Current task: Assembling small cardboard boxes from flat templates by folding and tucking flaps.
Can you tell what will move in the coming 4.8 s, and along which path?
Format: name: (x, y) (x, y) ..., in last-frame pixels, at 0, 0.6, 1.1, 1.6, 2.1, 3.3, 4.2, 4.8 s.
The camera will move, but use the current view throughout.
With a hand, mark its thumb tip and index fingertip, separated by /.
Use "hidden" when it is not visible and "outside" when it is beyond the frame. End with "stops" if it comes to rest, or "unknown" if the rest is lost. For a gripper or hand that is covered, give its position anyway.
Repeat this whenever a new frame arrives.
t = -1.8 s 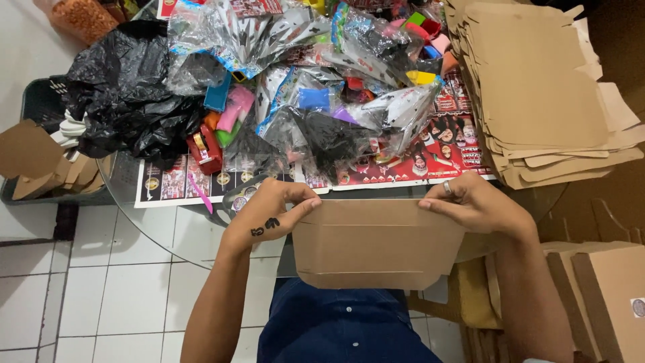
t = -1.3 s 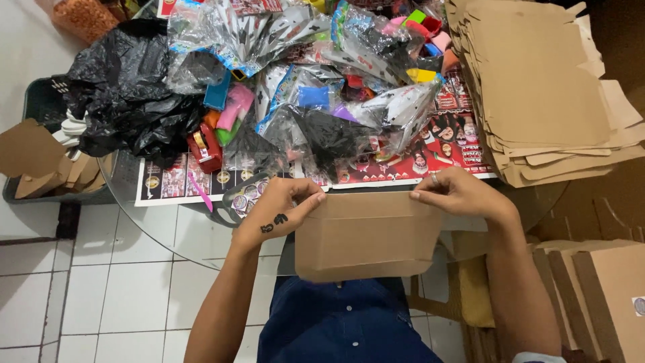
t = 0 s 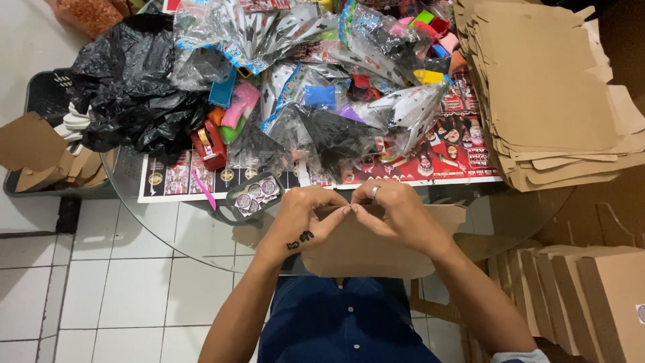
brown cardboard box template: (367, 242) (364, 227) (368, 228) (372, 234) (367, 241) (366, 237) (352, 220) (348, 221)
left hand: (343, 208)/(347, 211) (323, 184)/(324, 164) (321, 179)/(307, 149) (202, 159)/(204, 159) (200, 151)/(207, 157) (205, 167)/(207, 168) (399, 215)/(387, 177) (403, 213)/(398, 209)
right hand: (355, 211)/(357, 207) (387, 192)/(377, 186) (372, 192)/(368, 190) (388, 186)/(384, 181) (385, 193)/(382, 191) (392, 194)/(387, 191) (403, 221)/(400, 209) (400, 224)/(394, 208)

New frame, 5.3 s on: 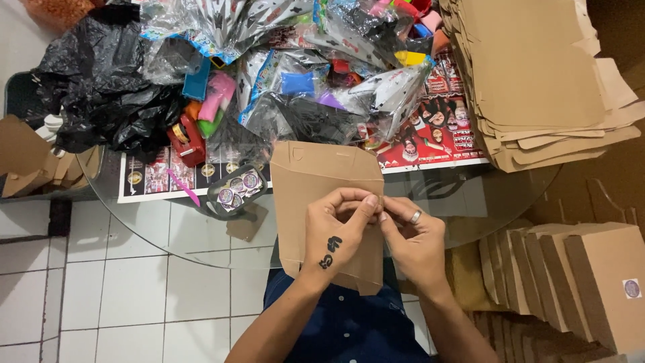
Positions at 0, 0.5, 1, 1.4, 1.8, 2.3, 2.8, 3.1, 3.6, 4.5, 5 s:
brown cardboard box template: (328, 214) (331, 214) (330, 218) (332, 222) (361, 213) (375, 220) (383, 178) (383, 180) (383, 155) (406, 152) (428, 143)
left hand: (375, 197)/(374, 196) (377, 196)/(374, 198) (376, 195)/(360, 205) (369, 183)/(351, 197) (294, 194)/(284, 206) (170, 151)/(182, 162) (178, 151)/(183, 156) (179, 153)/(184, 160) (190, 169)/(193, 174) (329, 199)/(307, 198) (340, 220)/(341, 220)
right hand: (380, 215)/(375, 196) (381, 216)/(375, 196) (379, 208)/(374, 198) (380, 206)/(377, 206) (416, 184)/(403, 186) (425, 179)/(418, 182) (441, 182)/(442, 183) (438, 189)/(439, 185) (434, 192)/(429, 184) (376, 207)/(377, 197) (375, 197)/(367, 204)

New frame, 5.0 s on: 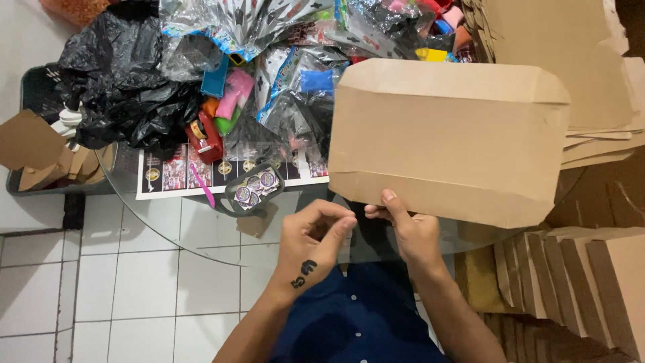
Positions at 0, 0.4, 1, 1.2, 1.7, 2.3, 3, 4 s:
brown cardboard box template: (445, 141) (417, 134) (360, 144) (368, 143) (369, 140) (360, 149) (349, 166) (383, 189)
left hand: (355, 216)/(357, 216) (357, 214)/(364, 210) (368, 218)/(367, 200) (370, 218)/(368, 202) (374, 217)/(371, 201) (385, 219)/(356, 206) (350, 172)/(326, 185) (377, 195)/(394, 164)
right hand: (389, 194)/(380, 200) (383, 206)/(380, 210) (385, 193)/(384, 222) (387, 187)/(388, 225) (389, 189)/(382, 220) (382, 194)/(379, 227) (396, 192)/(387, 216) (364, 262)/(400, 173)

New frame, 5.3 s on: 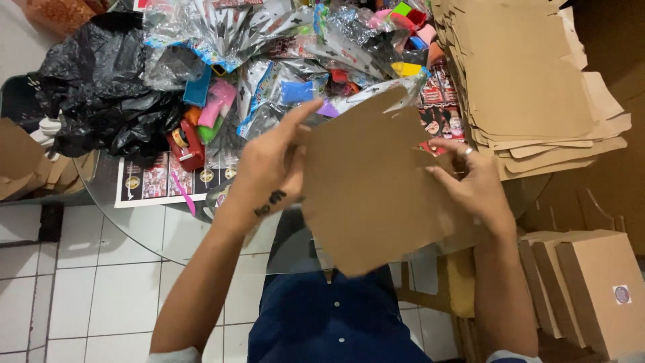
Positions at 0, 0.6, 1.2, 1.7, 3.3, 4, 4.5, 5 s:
brown cardboard box template: (375, 187) (358, 146) (349, 148) (342, 171) (349, 210) (358, 199) (367, 197) (363, 175)
left hand: (298, 143)/(319, 91) (403, 218)/(391, 153) (415, 179)/(409, 206) (374, 183)/(363, 168) (371, 193)/(385, 179) (361, 186)/(367, 181) (406, 159)/(405, 163) (399, 169)/(398, 175)
right hand: (432, 173)/(429, 144) (449, 182)/(422, 166) (445, 189)/(443, 180) (420, 194)/(416, 176) (403, 176)/(404, 180) (415, 166)/(413, 174) (417, 159)/(416, 177) (411, 172)/(410, 184)

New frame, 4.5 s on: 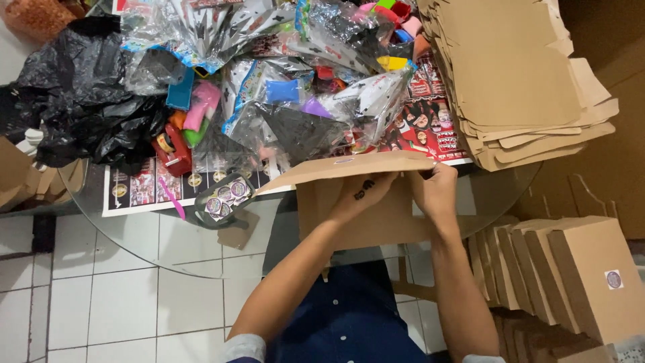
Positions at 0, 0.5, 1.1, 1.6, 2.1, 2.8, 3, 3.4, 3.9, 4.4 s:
brown cardboard box template: (358, 197) (354, 174) (355, 167) (354, 167) (356, 170) stops
left hand: (395, 157)/(396, 161) (391, 167)/(390, 173) (390, 173)/(392, 176) (389, 176)/(390, 180) (392, 176)/(393, 179) (393, 179)/(395, 182) (393, 178)/(396, 179) (398, 177)/(399, 179) (396, 177)/(398, 181) (394, 182)/(396, 181)
right hand: (407, 156)/(407, 174) (402, 170)/(402, 182) (402, 175)/(401, 179) (401, 175)/(402, 180) (401, 176)/(400, 180) (403, 175)/(402, 177) (403, 179)/(403, 178) (411, 179)/(409, 181) (410, 181)/(407, 180) (406, 174)/(405, 177)

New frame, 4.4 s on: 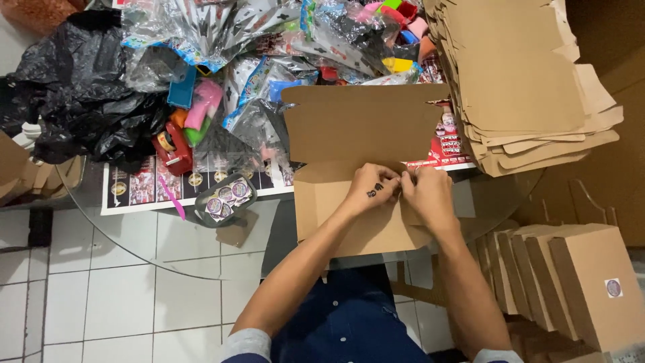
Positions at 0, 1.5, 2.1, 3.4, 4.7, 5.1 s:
brown cardboard box template: (361, 171) (360, 175) (362, 176) (354, 171) (343, 173) (342, 163)
left hand: (396, 184)/(398, 184) (312, 208)/(312, 185) (296, 200)/(299, 196) (297, 192)/(301, 199) (302, 160)/(292, 186) (286, 152)/(282, 168)
right hand: (407, 176)/(407, 180) (305, 181)/(324, 206) (306, 168)/(311, 178) (313, 190)/(308, 168) (372, 159)/(427, 119) (348, 165)/(352, 138)

